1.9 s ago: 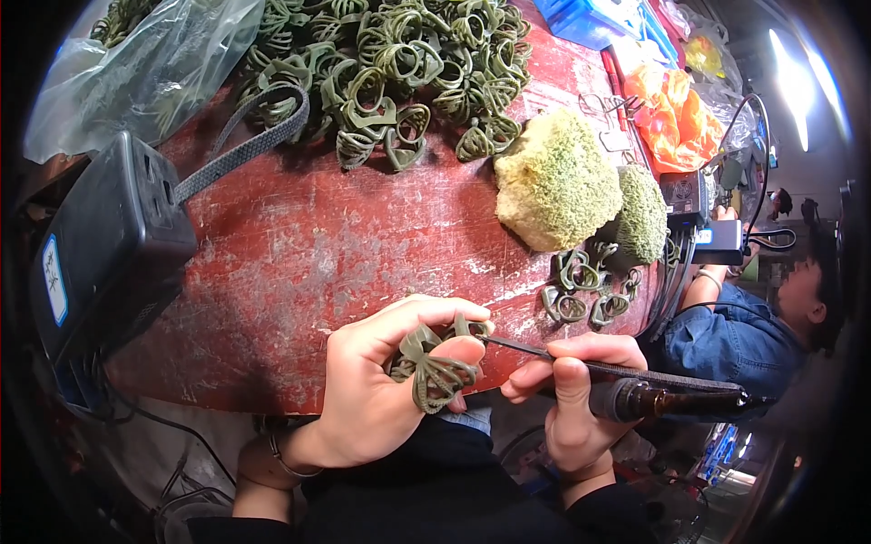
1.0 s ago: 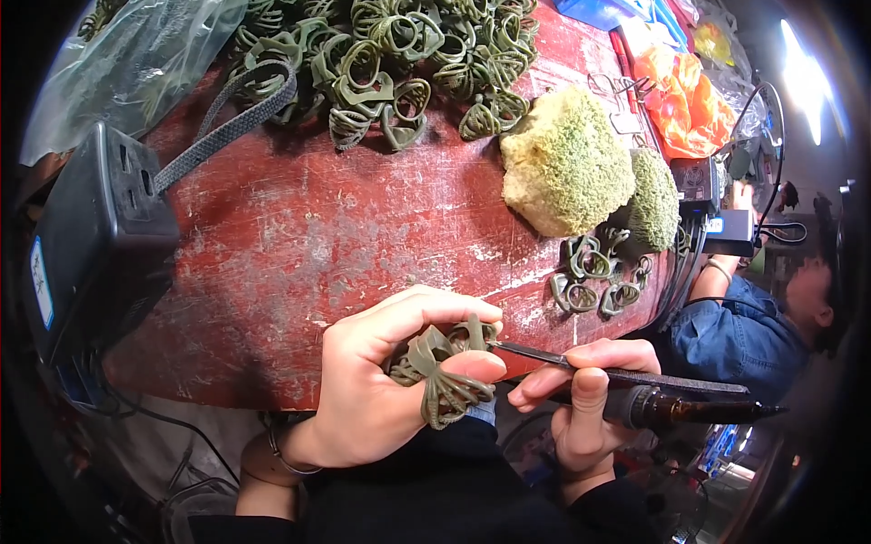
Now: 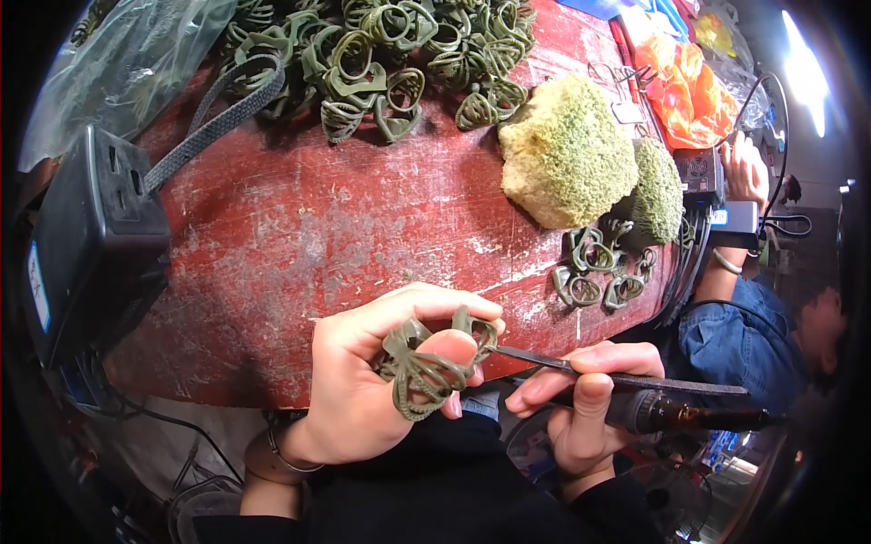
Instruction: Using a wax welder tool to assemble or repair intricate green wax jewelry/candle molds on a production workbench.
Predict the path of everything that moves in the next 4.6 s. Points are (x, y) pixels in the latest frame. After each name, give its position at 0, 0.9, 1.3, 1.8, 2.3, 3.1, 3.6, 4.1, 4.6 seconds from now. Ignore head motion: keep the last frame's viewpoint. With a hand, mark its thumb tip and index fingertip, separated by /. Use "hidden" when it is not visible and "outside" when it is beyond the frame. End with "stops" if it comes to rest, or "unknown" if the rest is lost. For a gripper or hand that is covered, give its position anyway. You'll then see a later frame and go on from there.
green wax ring mold: (475, 335) (475, 344) (466, 338) (468, 343) (466, 336) (480, 342) (487, 364) (479, 355) (485, 352)
bunch of green wax ring molds: (419, 373) (414, 373) (403, 363) (405, 367) (395, 358) (420, 386) (437, 410) (416, 388) (429, 388)
flat metal scraper blade: (619, 378) (622, 383) (623, 381) (621, 387) (629, 374) (642, 358) (669, 357) (636, 359) (628, 355)
wax welder iron with black handle: (660, 412) (662, 419) (656, 420) (660, 424) (663, 414) (664, 388) (698, 389) (671, 388) (664, 381)
left hand: (477, 341)/(494, 308) (463, 337)/(491, 315) (451, 327)/(490, 317) (449, 325)/(493, 318) (436, 308)/(490, 310) (482, 348)/(500, 322) (517, 433)/(494, 333) (485, 388)/(472, 314) (496, 387)/(466, 317)
right hand: (597, 382)/(591, 352) (603, 390)/(595, 361) (605, 388)/(598, 356) (604, 394)/(600, 359) (617, 387)/(608, 350) (613, 353)/(605, 327) (704, 353)/(658, 341) (650, 356)/(607, 342) (644, 352)/(598, 344)

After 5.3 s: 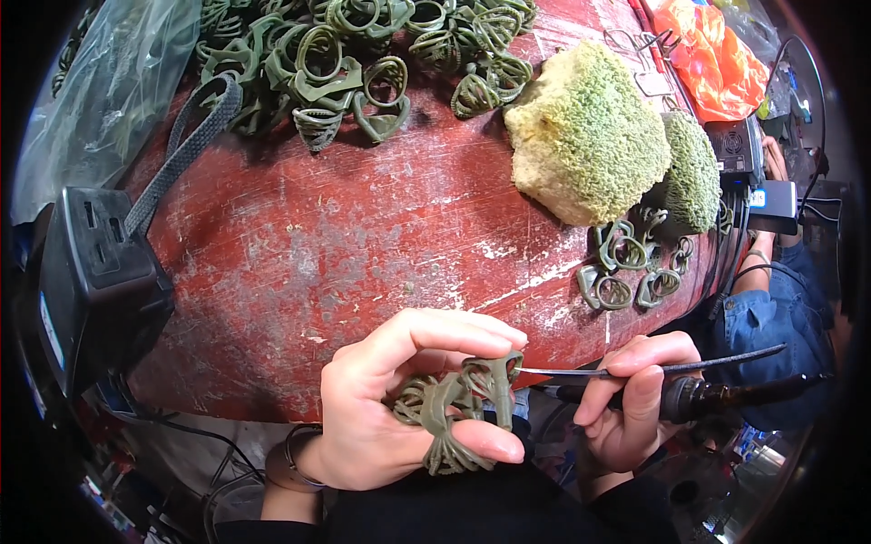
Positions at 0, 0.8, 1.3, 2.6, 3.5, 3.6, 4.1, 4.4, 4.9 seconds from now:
green wax ring mold: (494, 382) (498, 372) (527, 404) (515, 381) (520, 372) (521, 372) (519, 369) (522, 373) (536, 411)
bunch of green wax ring molds: (440, 419) (445, 417) (465, 446) (465, 426) (475, 419) (477, 419) (473, 417) (477, 421) (474, 439)
flat metal scraper blade: (656, 369) (654, 380) (650, 390) (633, 403) (639, 410) (640, 412) (629, 406) (656, 389) (682, 324)
wax welder iron with black handle: (687, 400) (681, 410) (685, 415) (663, 443) (655, 447) (655, 450) (644, 447) (679, 431) (712, 363)
left hand: (519, 478)/(487, 340) (523, 442)/(492, 329) (529, 464)/(509, 344) (527, 433)/(505, 335) (532, 409)/(506, 324) (533, 411)/(506, 324) (530, 411)/(505, 321) (531, 423)/(508, 330) (532, 460)/(550, 373)
right hand: (657, 375)/(621, 353) (640, 391)/(620, 362) (666, 399)/(632, 384) (617, 415)/(606, 383) (592, 410)/(595, 381) (591, 410)/(594, 381) (584, 403)/(594, 374) (642, 390)/(633, 355) (681, 317)/(639, 315)

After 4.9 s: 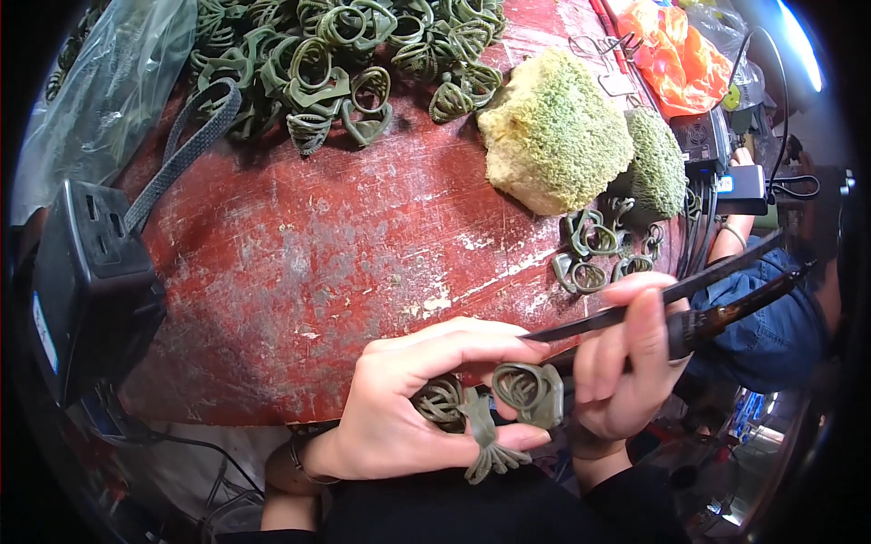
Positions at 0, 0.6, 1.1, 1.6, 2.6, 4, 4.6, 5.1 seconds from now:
green wax ring mold: (528, 392) (493, 374) (489, 359) (509, 370) (377, 307) (587, 331) (573, 326) (563, 308)
bunch of green wax ring molds: (471, 424) (428, 427) (427, 421) (451, 414) (262, 388) (476, 460) (480, 448) (486, 427)
flat metal scraper blade: (659, 298) (660, 360) (647, 372) (670, 362) (491, 126) (709, 271) (700, 270) (680, 267)
wax welder iron with black handle: (691, 330) (689, 393) (673, 407) (682, 392) (472, 165) (715, 354) (706, 357) (690, 339)
left hand: (530, 441)/(538, 354) (502, 435)/(501, 329) (497, 422)/(488, 317) (508, 401)/(497, 327) (257, 334)/(374, 219) (594, 446)/(566, 285) (585, 435)/(545, 317) (582, 405)/(528, 284)
right hand: (657, 291)/(617, 294) (686, 357)/(635, 342) (662, 380)/(620, 354) (675, 352)/(635, 353) (443, 181)/(447, 156) (632, 390)/(558, 332) (601, 383)/(546, 341) (589, 343)/(551, 322)

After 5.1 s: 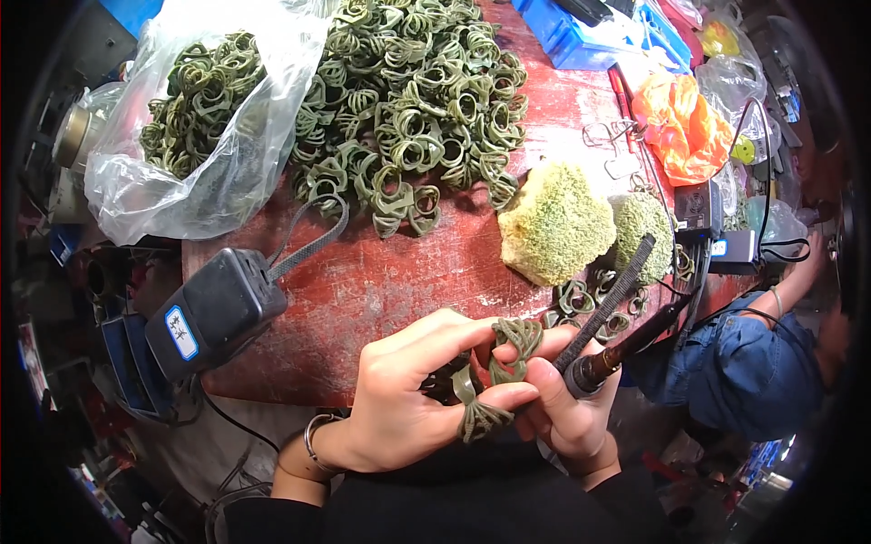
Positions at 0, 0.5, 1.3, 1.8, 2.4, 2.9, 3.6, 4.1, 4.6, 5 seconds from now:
green wax ring mold: (514, 345) (487, 328) (525, 337) (529, 345) (524, 348) (519, 359) (520, 360) (528, 379) (535, 349) (533, 349)
bunch of green wax ring molds: (468, 400) (472, 388) (459, 388) (472, 393) (475, 400) (473, 414) (453, 395) (457, 374) (479, 398) (480, 399)
flat metal scraper blade: (589, 330) (658, 362) (613, 336) (613, 334) (612, 337) (665, 347) (659, 343) (625, 320) (609, 320) (605, 332)
wax welder iron with black handle: (591, 373) (677, 386) (611, 381) (615, 369) (626, 360) (688, 364) (691, 357) (623, 370) (620, 356) (614, 365)
left hand: (522, 399)/(497, 332) (500, 362)/(492, 293) (532, 390)/(516, 311) (524, 390)/(526, 313) (509, 384)/(529, 314) (506, 388)/(528, 332) (519, 388)/(526, 341) (503, 332)/(541, 358) (527, 398)/(514, 306) (527, 389)/(524, 318)
right hand: (526, 365)/(507, 352) (646, 368)/(622, 340) (546, 374)/(529, 360) (553, 359)/(547, 336) (585, 342)/(571, 327) (661, 348)/(635, 340) (669, 337)/(643, 334) (564, 369)/(552, 357) (570, 352)/(560, 349) (560, 354)/(557, 354)

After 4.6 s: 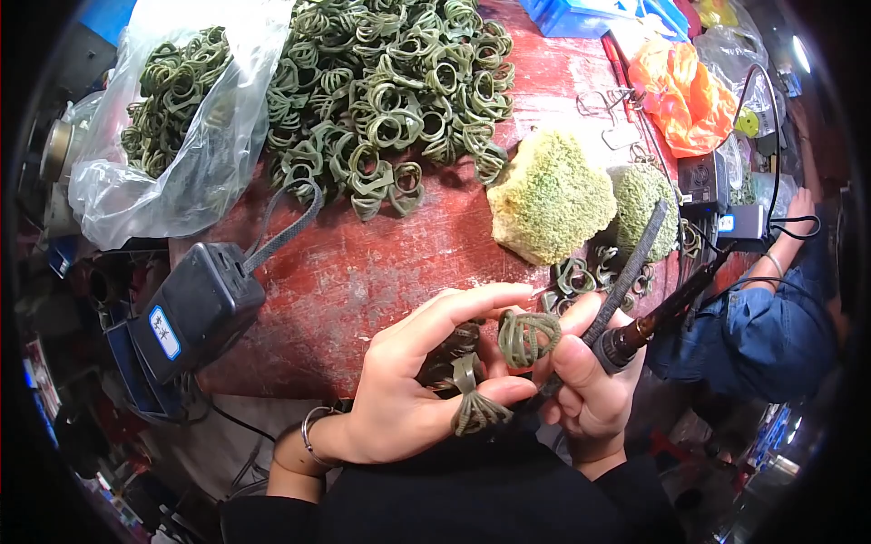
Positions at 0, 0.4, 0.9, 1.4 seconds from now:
bunch of green wax ring molds: (467, 390) (467, 392) (451, 397) (455, 397)
flat metal scraper blade: (608, 305) (604, 318) (603, 328) (648, 361)
wax welder iron with black handle: (621, 345) (615, 355) (617, 357) (683, 378)
left hand: (519, 390)/(504, 290) (520, 380)/(513, 303) (513, 383)/(506, 318) (507, 383)/(502, 312)
right hand: (564, 341)/(555, 337) (554, 342)/(551, 342) (559, 343)/(550, 333) (675, 361)/(635, 322)

